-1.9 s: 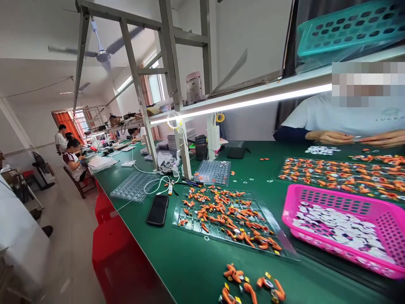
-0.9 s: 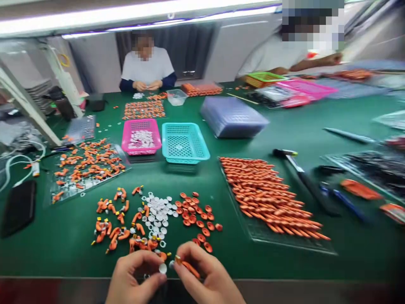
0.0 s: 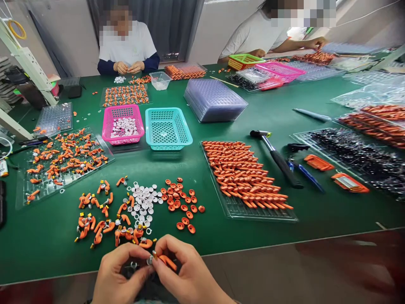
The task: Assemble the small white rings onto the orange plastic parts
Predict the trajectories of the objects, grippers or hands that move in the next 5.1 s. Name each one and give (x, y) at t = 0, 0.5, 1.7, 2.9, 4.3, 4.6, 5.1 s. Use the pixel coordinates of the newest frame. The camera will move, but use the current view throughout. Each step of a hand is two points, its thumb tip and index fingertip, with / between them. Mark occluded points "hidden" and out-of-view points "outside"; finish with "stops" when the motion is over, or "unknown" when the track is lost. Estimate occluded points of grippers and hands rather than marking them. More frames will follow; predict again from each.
curved orange plastic part: (167, 261) (167, 262) (167, 271) (200, 243) (180, 255) (178, 256) (180, 259)
small white ring: (150, 260) (150, 261) (156, 274) (190, 239) (165, 249) (164, 249) (167, 253)
left hand: (148, 265)/(149, 260) (148, 267)/(150, 263) (154, 276)/(148, 266) (172, 209)/(174, 210) (156, 252)/(160, 238) (158, 253)/(160, 238) (163, 263)/(163, 257)
right hand: (155, 261)/(159, 265) (154, 262)/(161, 267) (158, 270)/(160, 279) (197, 240)/(194, 246) (173, 251)/(172, 260) (171, 253)/(170, 260) (165, 256)/(172, 261)

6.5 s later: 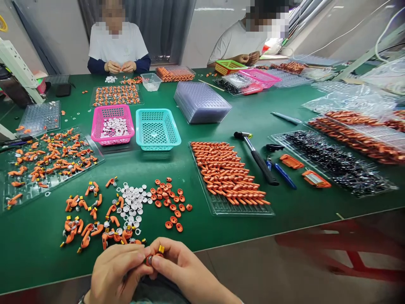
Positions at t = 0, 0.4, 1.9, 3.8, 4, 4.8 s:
curved orange plastic part: (156, 257) (159, 261) (164, 278) (164, 286) (164, 286) (159, 280)
left hand: (146, 264)/(146, 258) (147, 265)/(153, 256) (157, 275)/(156, 265) unknown
right hand: (151, 259)/(149, 262) (152, 260)/(159, 267) (169, 281)/(163, 262) (165, 279)/(160, 270) (165, 278)/(160, 270) (161, 270)/(154, 265)

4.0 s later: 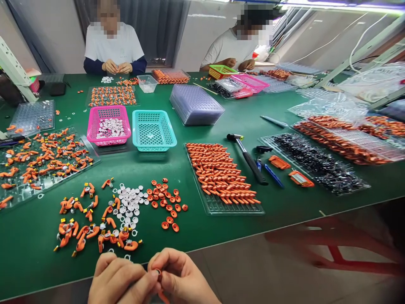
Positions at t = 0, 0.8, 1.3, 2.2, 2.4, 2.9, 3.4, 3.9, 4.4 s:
curved orange plastic part: (161, 287) (156, 281) (160, 280) (146, 254) (146, 253) (148, 256) (150, 259) (159, 261) (157, 263)
round orange cap: hidden hidden hidden (138, 245) (139, 241) (142, 244) (150, 245) hidden hidden
right hand: (162, 279)/(157, 271) (158, 272)/(151, 266) (155, 273)/(154, 261) (147, 270)/(147, 250) (144, 275)/(148, 250) (139, 275)/(147, 255) (140, 280)/(152, 248) (149, 268)/(158, 259) (148, 264)/(154, 265)

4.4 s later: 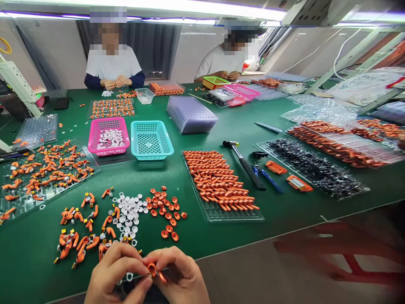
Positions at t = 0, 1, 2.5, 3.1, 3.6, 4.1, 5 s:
curved orange plastic part: (156, 273) (155, 278) (150, 269) (148, 271) (148, 278) (150, 276) (151, 282)
left hand: (144, 274)/(149, 277) (153, 272)/(154, 274) (142, 270)/(151, 265) (153, 273)/(151, 273) unknown
right hand: (148, 274)/(154, 275) (156, 269)/(147, 275) (152, 274)/(152, 268) (155, 274)/(153, 271) (156, 278)/(151, 277) (155, 279)/(152, 275) (157, 289)/(153, 286)

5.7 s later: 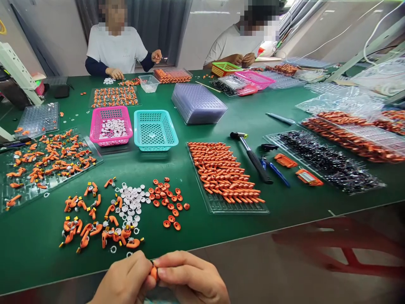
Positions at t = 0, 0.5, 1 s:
left hand: (151, 278)/(150, 289) (152, 279)/(149, 292) (154, 277)/(145, 300)

